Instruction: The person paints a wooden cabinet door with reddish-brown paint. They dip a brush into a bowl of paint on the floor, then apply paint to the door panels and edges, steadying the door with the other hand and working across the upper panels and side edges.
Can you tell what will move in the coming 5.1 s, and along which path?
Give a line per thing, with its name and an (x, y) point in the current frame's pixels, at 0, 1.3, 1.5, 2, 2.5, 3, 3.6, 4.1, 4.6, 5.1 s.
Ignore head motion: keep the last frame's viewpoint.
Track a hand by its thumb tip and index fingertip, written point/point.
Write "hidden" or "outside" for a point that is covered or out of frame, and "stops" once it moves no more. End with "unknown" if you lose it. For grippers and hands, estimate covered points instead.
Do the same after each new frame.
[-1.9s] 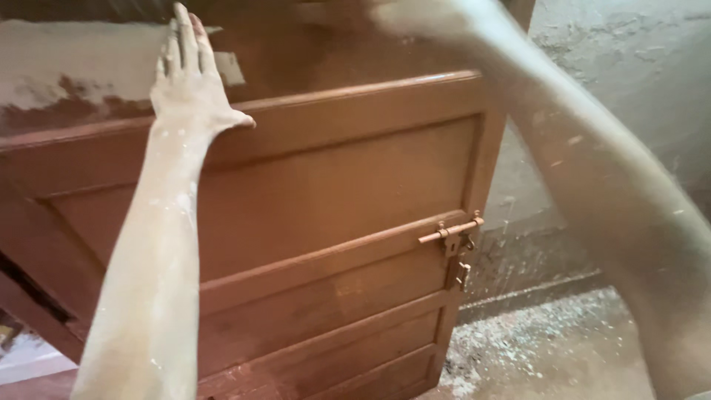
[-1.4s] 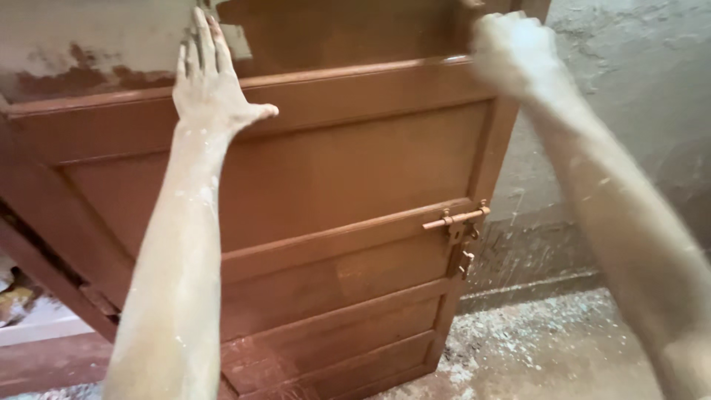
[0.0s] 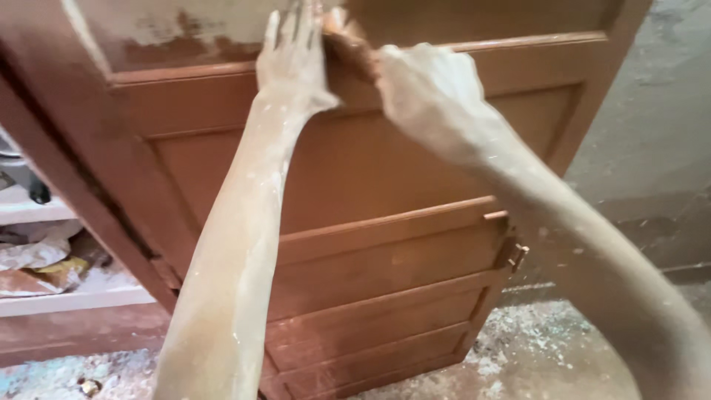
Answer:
paintbrush: (355, 50) (351, 10) (350, 4) (353, 40) (356, 71) (444, 46) (523, 24) (353, 54) (603, 8) (372, 25)
left hand: (337, 104)/outside (324, 105)/outside (323, 109)/outside (312, 117)/outside (318, 116)/outside (319, 115)/outside (321, 117)/outside stops
right hand: (386, 73)/(395, 84) (422, 20)/(419, 19) (394, 49)/(398, 50) (409, 26)/(411, 34) (393, 63)/(403, 66) (375, 16)/(387, 25) (514, 38)/(529, 47) (382, 58)/(400, 73) (603, 27)/(610, 33) (417, 26)/(423, 25)

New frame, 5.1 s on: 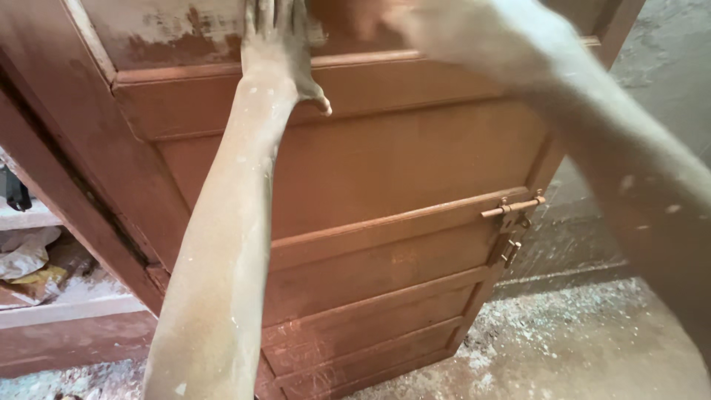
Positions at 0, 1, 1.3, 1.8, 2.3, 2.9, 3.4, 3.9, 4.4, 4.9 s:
paintbrush: (380, 18) outside outside (381, 46) outside outside outside (323, 10) outside outside
left hand: (323, 113)/outside (326, 113)/outside (321, 111)/outside (320, 102)/outside (283, 52)/outside (271, 71)/outside (280, 82)/outside (281, 79)/outside (290, 29)/(299, 52) (203, 35)/(189, 58)

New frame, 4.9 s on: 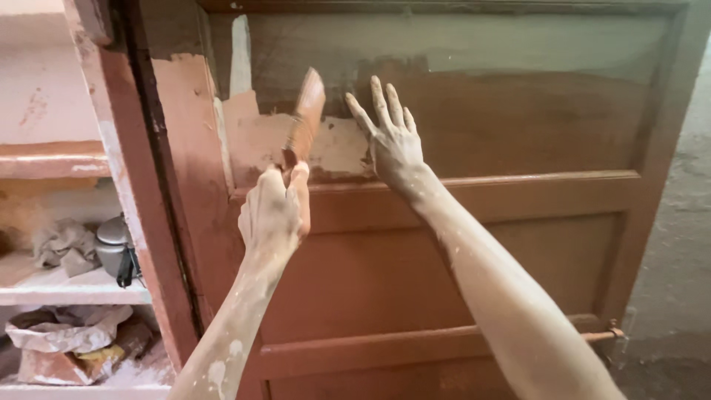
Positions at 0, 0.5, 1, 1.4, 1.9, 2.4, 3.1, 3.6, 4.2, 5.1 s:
paintbrush: (302, 133) (310, 116) (303, 175) (311, 63) (304, 211) (290, 46) (312, 144) (303, 83) (325, 205) (345, 107)
left hand: (299, 171)/(285, 184) (320, 163)/(304, 113) (299, 169)/(290, 146) (311, 99)/(289, 62) (306, 204)/(298, 189) (297, 80)/(284, 65) (293, 147)/(295, 132) (300, 116)/(295, 88) (310, 209)/(301, 214) (348, 129)/(340, 116)
right hand: (368, 163)/(351, 94) (368, 158)/(348, 93) (367, 158)/(346, 93) (371, 156)/(346, 91) (378, 150)/(344, 90) (367, 151)/(343, 89) (364, 156)/(343, 93) (363, 158)/(345, 92) (393, 176)/(378, 89) (386, 180)/(372, 94)

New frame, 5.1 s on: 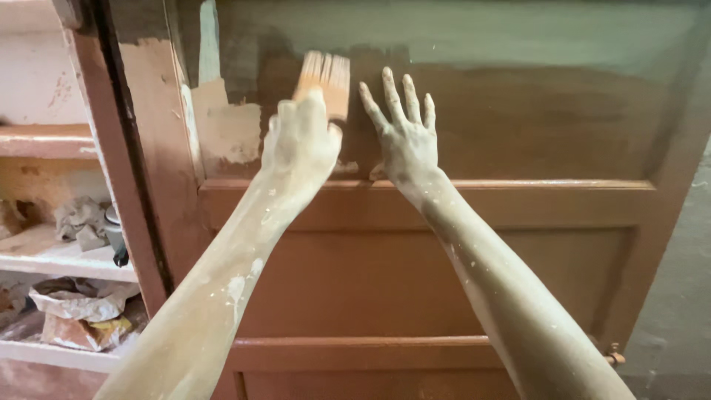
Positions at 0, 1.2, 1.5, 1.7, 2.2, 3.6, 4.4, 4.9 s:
paintbrush: (324, 98) (317, 121) (319, 190) (318, 108) (327, 149) (358, 161) (316, 136) (290, 119)
left hand: (327, 123)/(319, 108) (328, 145)/(305, 123) (315, 182)/(297, 169) (321, 109)/(301, 98) (291, 163)/(312, 152) (342, 205)/(348, 197) (326, 182)/(326, 170) (252, 111)/(257, 108)
right hand: (377, 178)/(362, 85) (379, 179)/(364, 86) (379, 178)/(364, 86) (380, 177)/(363, 85) (382, 177)/(366, 87) (395, 153)/(391, 92) (387, 168)/(393, 98) (379, 178)/(387, 96)

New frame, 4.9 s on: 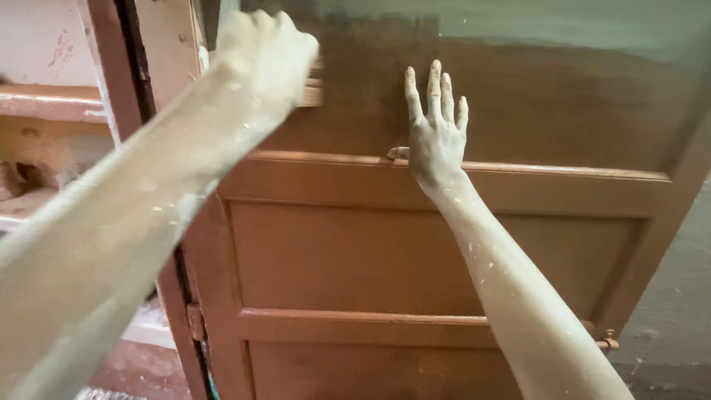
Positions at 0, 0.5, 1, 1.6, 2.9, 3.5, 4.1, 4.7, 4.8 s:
paintbrush: (311, 87) (252, 65) (254, 80) (273, 61) outside (234, 159) (201, 35) (215, 63) (211, 17)
left hand: (273, 75)/(278, 72) (239, 72)/(240, 62) (249, 115)/(252, 117) (267, 76)/(263, 79) (231, 35)/(224, 29) (215, 164)/(206, 171) (206, 47)/(214, 75) (212, 52)/(196, 70) (213, 12)/(207, 36)
right hand: (394, 155)/(410, 69) (400, 142)/(379, 51) (345, 143)/(342, 36) (345, 137)/(341, 35) (339, 145)/(338, 35) (341, 143)/(311, 52) stops

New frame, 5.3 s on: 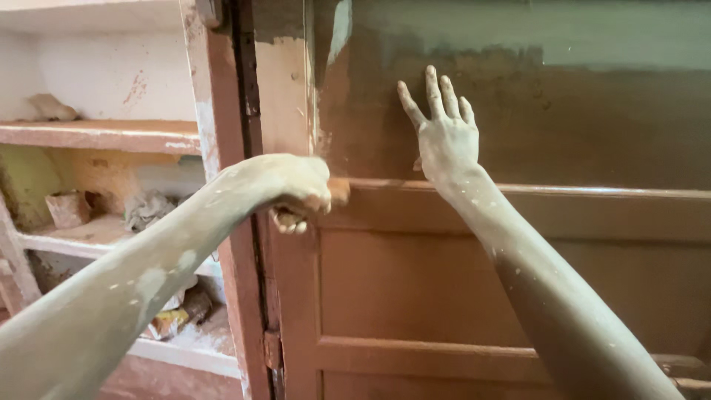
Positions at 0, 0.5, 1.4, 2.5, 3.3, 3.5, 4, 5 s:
paintbrush: (331, 192) (334, 62) (332, 101) (334, 77) (329, 105) (316, 63) (321, 207) (378, 223)
left hand: (315, 203)/(307, 214) (314, 64)/(305, 79) (311, 125)/(307, 134) (326, 101)/(316, 106) (309, 123)/(307, 127) (316, 116)/(313, 119) (309, 217)/(305, 222) (369, 235)/(367, 246)

